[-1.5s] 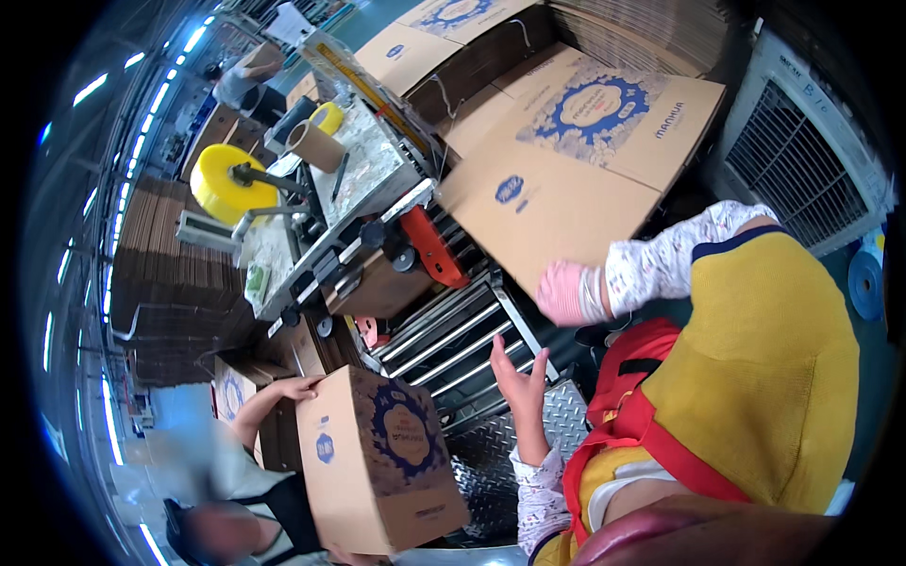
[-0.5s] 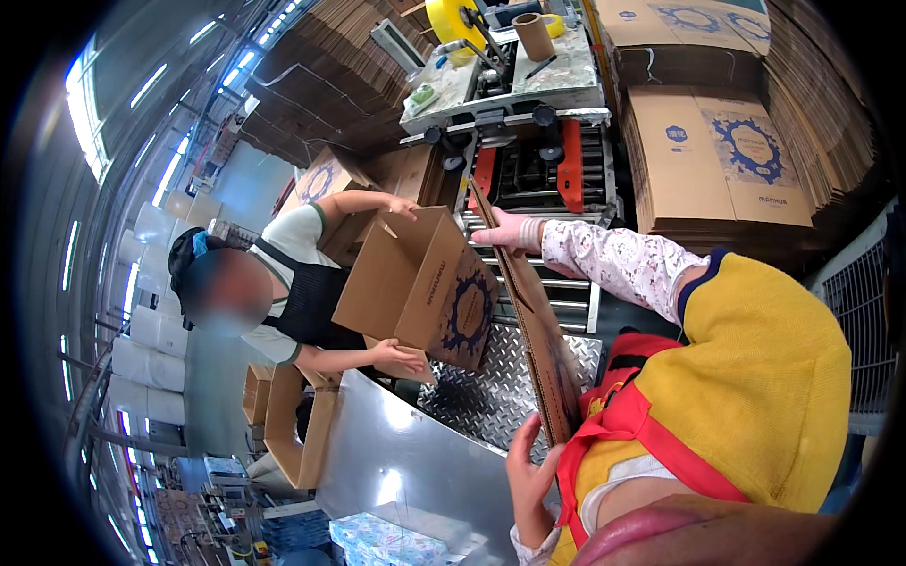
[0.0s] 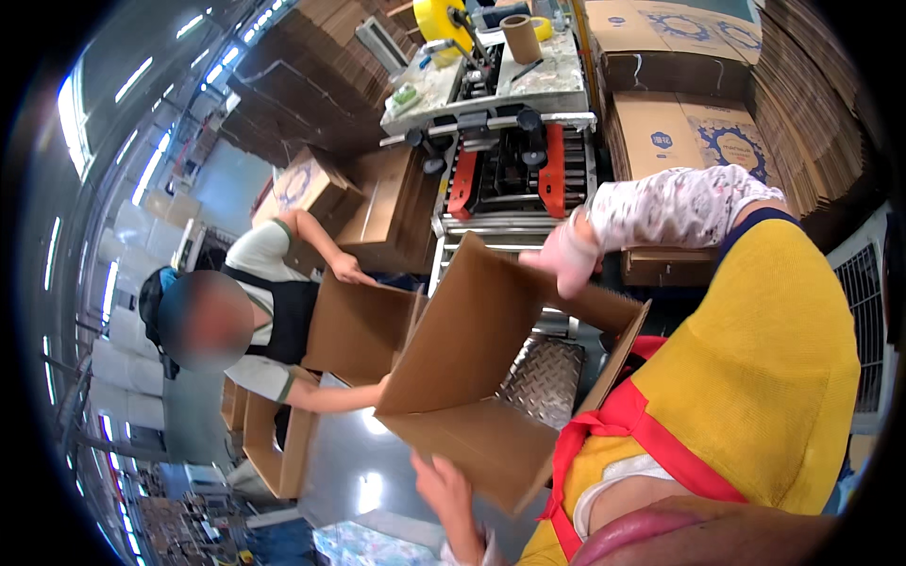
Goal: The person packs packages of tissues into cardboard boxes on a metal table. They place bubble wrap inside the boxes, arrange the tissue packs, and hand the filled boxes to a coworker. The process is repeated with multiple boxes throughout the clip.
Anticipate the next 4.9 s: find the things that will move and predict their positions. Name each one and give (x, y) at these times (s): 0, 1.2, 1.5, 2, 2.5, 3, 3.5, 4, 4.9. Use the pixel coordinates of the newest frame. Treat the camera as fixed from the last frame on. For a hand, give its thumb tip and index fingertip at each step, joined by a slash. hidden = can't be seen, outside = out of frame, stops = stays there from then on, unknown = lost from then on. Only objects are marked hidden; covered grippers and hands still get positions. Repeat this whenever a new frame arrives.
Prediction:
printed cardboard box: (495, 371) (506, 394) (496, 341) (491, 409) (500, 422) (490, 429) stops
bunch of three blue tissue packs: hidden hidden hidden hidden hidden outside (362, 559) (418, 539) (380, 563)
left hand: (454, 440)/(434, 431) (460, 475)/(455, 478) (481, 443)/(495, 429) (480, 458)/(452, 456) (464, 484)/(457, 482) outside outside outside/(436, 554) outside
right hand: (571, 297)/(538, 261) (552, 267)/(562, 273) (541, 212)/(545, 224) (517, 299)/(494, 275) (546, 349)/(547, 340) (424, 470)/(429, 464) (338, 526)/(345, 521) (374, 506)/(392, 503) (408, 517)/(386, 514)

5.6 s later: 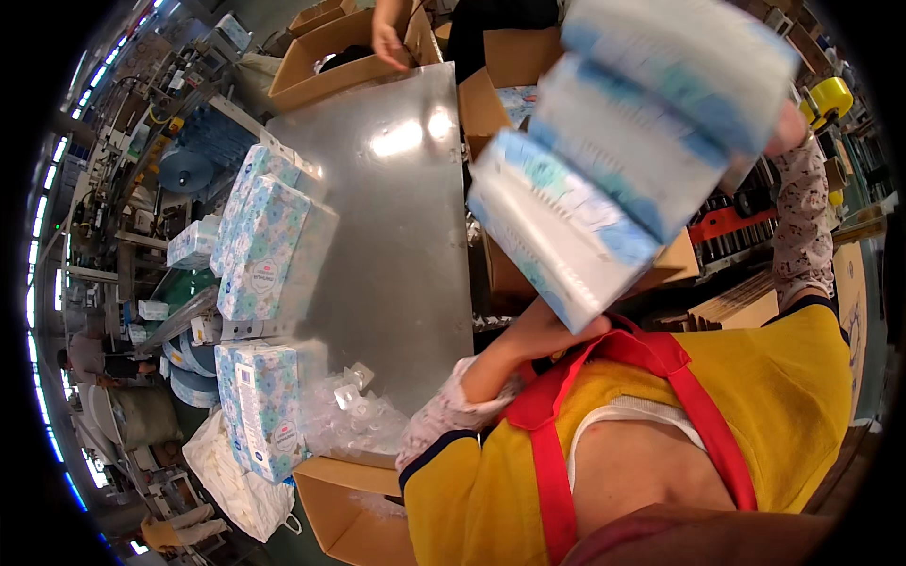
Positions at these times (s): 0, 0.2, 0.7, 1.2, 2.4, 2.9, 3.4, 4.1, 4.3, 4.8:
printed cardboard box: (531, 276) (531, 276) (571, 265) (570, 267) (565, 280) (561, 274) (561, 246) stops
bunch of three blue tissue packs: (630, 156) (585, 256) (564, 246) (562, 229) (546, 243) (546, 246) (534, 266) stops
clear plastic hooks: hidden hidden hidden hidden hidden hidden hidden (331, 371) (487, 284) hidden
left hand: (568, 322)/(564, 293) (520, 333)/(513, 311) (571, 313)/(556, 285) (573, 338)/(569, 309) (536, 307)/(526, 295) (538, 301)/(529, 288) (415, 348)/(395, 345) (323, 382)/(319, 375) (456, 300)/(453, 289) (383, 359)/(365, 361)
right hand: (734, 151)/(671, 98) (583, 242)/(551, 212) (598, 249)/(606, 221) (574, 293)/(553, 262) (557, 271)/(542, 234) (544, 273)/(540, 253) (526, 276)/(529, 272) (572, 252)/(573, 248) (582, 231)/(582, 227) (467, 219)/(465, 214)

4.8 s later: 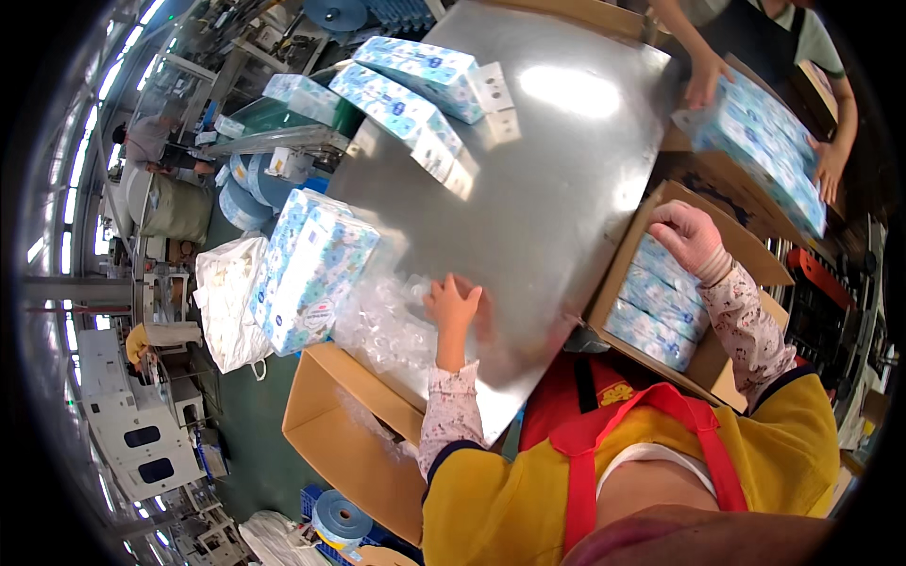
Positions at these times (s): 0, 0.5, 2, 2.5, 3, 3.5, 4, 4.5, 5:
printed cardboard box: (679, 290) (679, 290) (679, 290) (679, 290) (679, 290) (674, 327) (691, 301) (687, 285) (699, 294)
pair of blue tissue packs: (411, 96) (411, 92) (669, 318) (668, 323) (668, 323) (668, 323) (668, 323) (668, 323) hidden
blue floral tissue pack: hidden hidden (430, 78) (400, 68) (532, 176) (781, 203) (696, 259) (706, 262) hidden
left hand: (471, 289)/(451, 279) (428, 150)/(410, 152) (565, 303)/(575, 298) (555, 282)/(564, 279) (531, 278)/(537, 276) (607, 299)/(596, 269) (613, 288)/(610, 264) (632, 358)/(657, 332) (647, 256)/(637, 221)
right hand: (654, 228)/(654, 222) (447, 79)/(458, 50) (665, 285)/(665, 271) (430, 106)/(445, 72) (570, 216)/(572, 143) (777, 255)/(780, 205) (736, 303)/(749, 279) (711, 296)/(721, 294) (713, 333)/(735, 318)

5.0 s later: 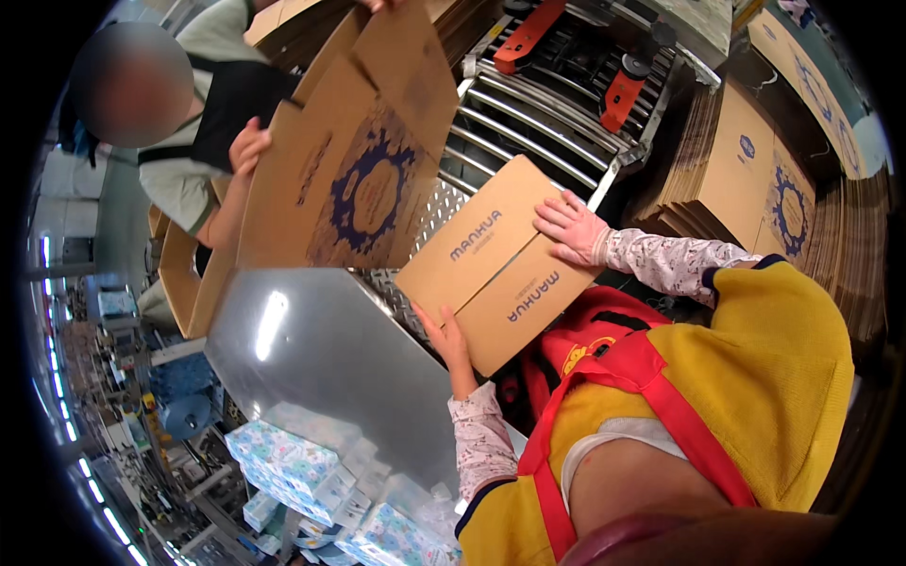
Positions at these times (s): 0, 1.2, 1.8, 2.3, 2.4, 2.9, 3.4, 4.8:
printed cardboard box: (498, 265) (623, 46) (623, 46) hidden hidden hidden hidden hidden
printed cardboard box: (757, 177) (757, 177) (843, 239) (820, 195) (742, 183) (596, 261) (639, 295) (479, 266)
left hand: (448, 311)/(414, 305) (542, 142)/(528, 146) (526, 273)/(518, 268) (578, 249)/(568, 232) (507, 280)/(491, 261) (522, 464)/(527, 384) (500, 383)/(483, 352) (389, 368)/(367, 370)
right hand: (549, 245)/(541, 210) (686, 232)/(698, 201) (716, 203)/(715, 194) (822, 260)/(856, 243) (797, 178)/(823, 148) (567, 83)/(588, 62) (654, 155)/(642, 84) (574, 185)/(564, 199)

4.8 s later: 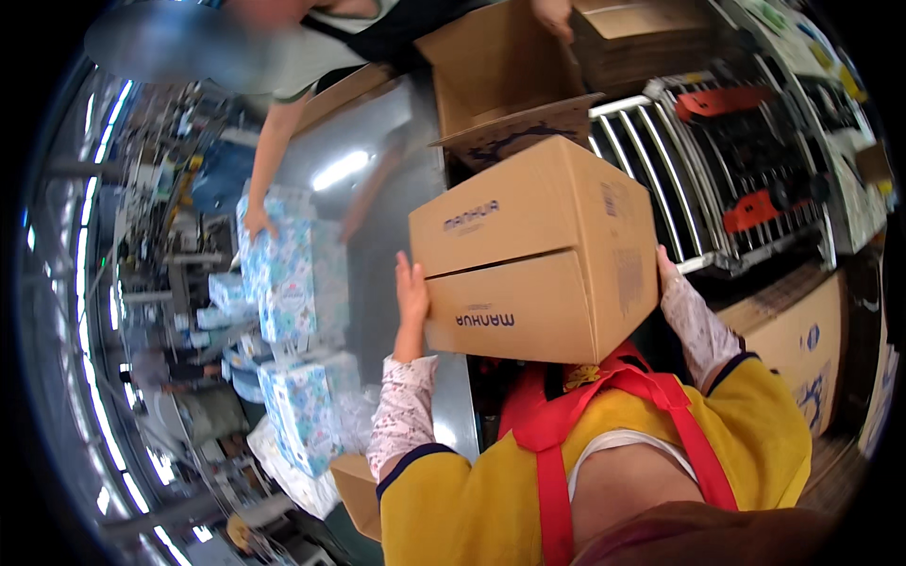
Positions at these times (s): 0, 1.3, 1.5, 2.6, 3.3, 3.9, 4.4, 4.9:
printed cardboard box: (535, 252) (531, 290) (554, 276) (530, 289) stops
blue floral tissue pack: hidden (261, 323) (261, 323) (300, 401) (325, 386) (321, 360) (429, 200) (539, 335)
blue floral tissue pack: hidden hidden hidden (215, 368) (258, 316) (239, 289) (585, 180) (495, 263)
left hand: (414, 283)/(395, 274) (431, 296)/(425, 291) (352, 323)/(342, 321) (373, 393)/(337, 371) (371, 373)/(348, 344) (319, 393)/(287, 385) (418, 283)/(373, 239) (570, 346)/(574, 313)
right hand: (652, 242)/(638, 248) (601, 267)/(607, 251) (616, 264)/(619, 250) (329, 369)/(314, 352) (297, 294)/(280, 267) (313, 263)/(270, 212) (680, 85)/(670, 19) (562, 288)/(557, 233)

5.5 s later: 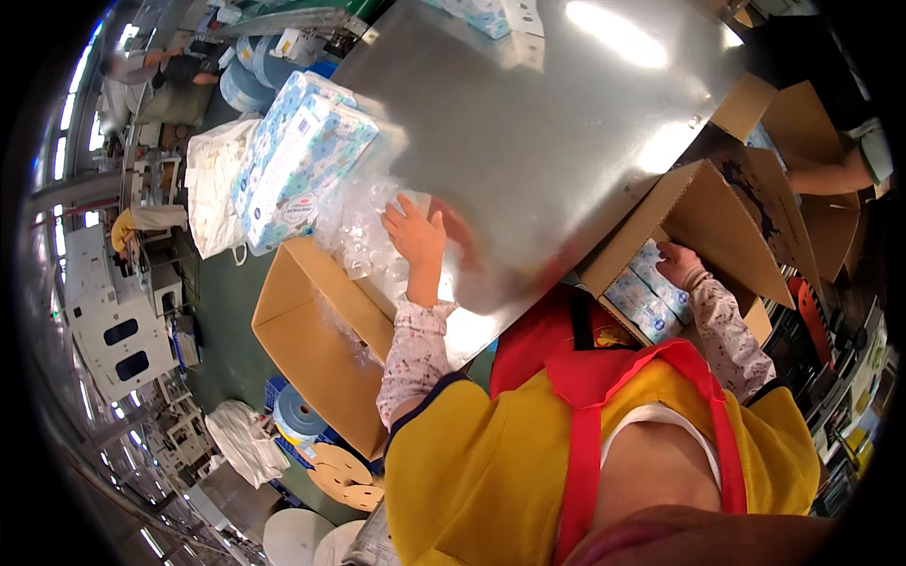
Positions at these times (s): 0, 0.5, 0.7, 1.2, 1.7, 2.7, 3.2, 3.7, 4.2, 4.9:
printed cardboard box: (679, 262) (679, 262) (679, 262) (679, 262) (679, 262) (679, 262) (679, 262) (679, 262) (666, 260) (663, 253)
clear plastic hooks: (389, 212) (426, 181) (603, 222) (634, 306) hidden hidden hidden hidden hidden hidden
blue floral tissue pack: (478, 14) (478, 14) (478, 14) (478, 14) (478, 14) (797, 251) (681, 228) (701, 237) hidden hidden
left hand: (428, 212)/(403, 197) (402, 196)/(407, 187) (576, 222)/(585, 216) (480, 205)/(493, 197) (454, 210)/(443, 201) (468, 170)/(455, 157) (457, 180)/(444, 163) (475, 179)/(460, 161) stops
right hand: (658, 267)/(658, 248) (662, 266)/(658, 241) (671, 261)/(659, 238) (645, 293)/(647, 295) (518, 50)/(540, 10) (764, 233)/(809, 179) (677, 232)/(689, 213) (657, 240)/(660, 225) (658, 201)/(643, 203) (654, 211)/(638, 200)

